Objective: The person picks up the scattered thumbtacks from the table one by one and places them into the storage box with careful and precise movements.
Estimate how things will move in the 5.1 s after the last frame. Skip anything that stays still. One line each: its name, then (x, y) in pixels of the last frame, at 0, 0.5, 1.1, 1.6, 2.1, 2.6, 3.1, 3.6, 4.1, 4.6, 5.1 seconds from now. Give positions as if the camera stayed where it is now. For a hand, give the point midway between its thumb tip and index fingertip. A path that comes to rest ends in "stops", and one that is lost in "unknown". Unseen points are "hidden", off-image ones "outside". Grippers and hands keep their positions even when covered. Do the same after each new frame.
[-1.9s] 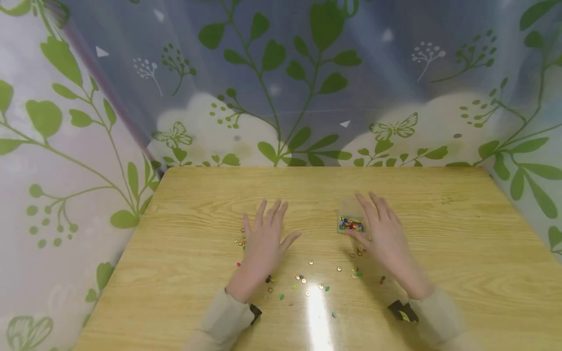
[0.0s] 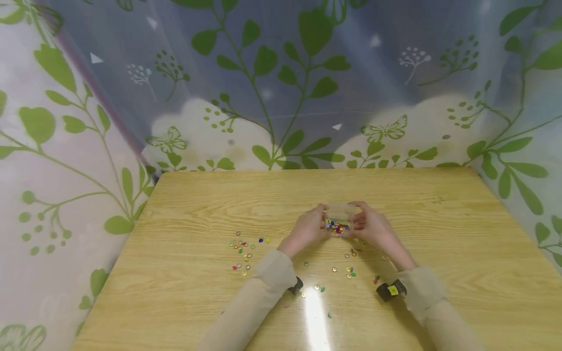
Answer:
clear plastic thumbtack box: (338, 225) (321, 230) (311, 240) stops
silver thumbtack: (238, 233) (238, 233) (238, 233) (238, 233) (238, 233) (238, 233) (237, 233) (238, 232) (252, 228) (294, 235) (306, 241)
left hand: (327, 219) (310, 225) (300, 234) (298, 238) (297, 237) (263, 219) (240, 228) (240, 227) (254, 226) (292, 232) (305, 240)
right hand: (344, 217) (326, 222) (315, 234) (314, 241) stops

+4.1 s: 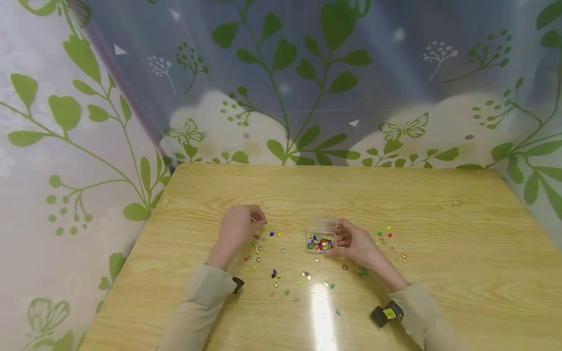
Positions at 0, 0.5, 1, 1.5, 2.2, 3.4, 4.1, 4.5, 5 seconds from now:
silver thumbtack: (264, 222) (307, 231) (318, 238) hidden hidden hidden hidden hidden hidden
gold thumbtack: (248, 235) (248, 235) (248, 235) (248, 235) (249, 233) (280, 229) (318, 235) hidden hidden
left hand: (266, 220) (304, 228) (317, 236) (301, 225) (251, 226) (281, 227) (316, 233) (313, 232) (279, 222)

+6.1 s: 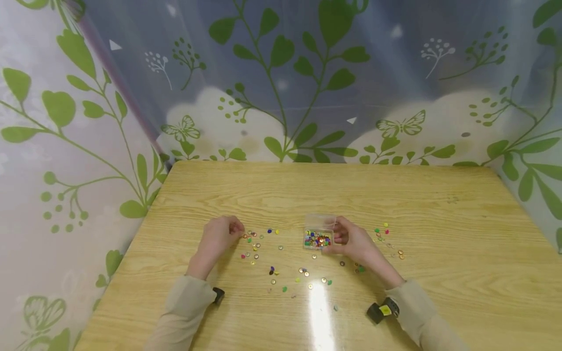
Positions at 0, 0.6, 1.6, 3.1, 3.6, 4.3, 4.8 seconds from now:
gold thumbtack: (242, 233) (263, 230) (312, 234) hidden hidden hidden hidden
blue thumbtack: (270, 230) (270, 230) (270, 230) (270, 230) (270, 232) (269, 231) (302, 228)
left hand: (244, 229) (265, 228) (309, 230) (272, 226) (270, 226) (269, 226) (300, 227)

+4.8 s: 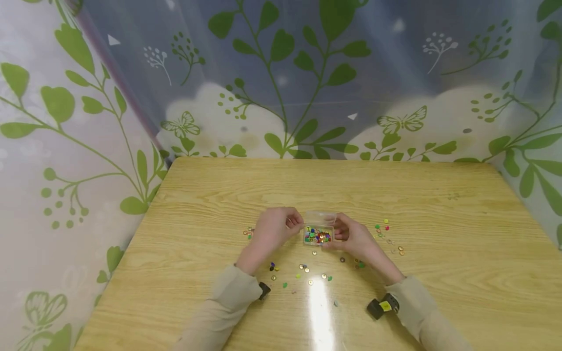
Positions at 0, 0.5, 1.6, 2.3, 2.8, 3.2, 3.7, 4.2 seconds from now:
yellow thumbtack: hidden hidden (277, 227) (306, 226) (322, 233) hidden hidden hidden
left hand: (300, 223) (311, 222) (276, 223) (304, 225) (321, 229) (294, 215) (253, 218) (250, 222)

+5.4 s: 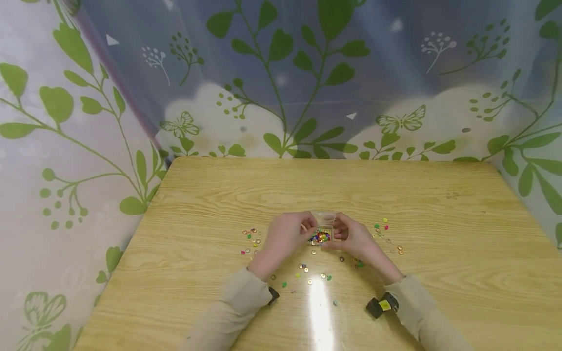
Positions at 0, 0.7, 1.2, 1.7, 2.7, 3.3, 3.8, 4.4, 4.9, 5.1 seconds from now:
gold thumbtack: (244, 232) (244, 232) (244, 232) (242, 228) (307, 226) (324, 228) hidden hidden hidden hidden
left hand: (314, 226) (290, 216) (250, 224) (245, 223) (305, 224) (324, 224) (277, 212) (256, 226) (253, 221) (261, 221)

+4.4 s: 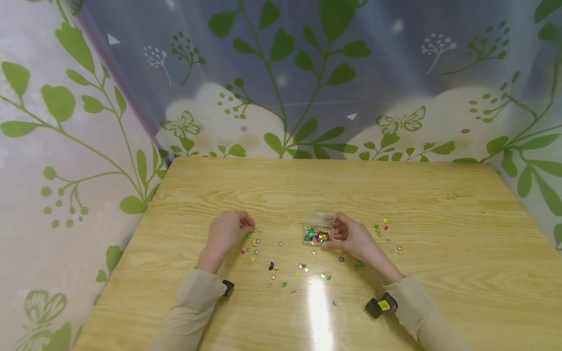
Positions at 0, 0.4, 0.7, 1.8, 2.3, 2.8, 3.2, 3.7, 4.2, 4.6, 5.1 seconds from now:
silver thumbtack: (260, 233) (260, 233) hidden hidden hidden (261, 232) (264, 226) (292, 222) hidden hidden hidden
left hand: (256, 226) (254, 220) (261, 221) (308, 222) (267, 215) (262, 229) (266, 222) (290, 220) (304, 225) (271, 215) (254, 229)

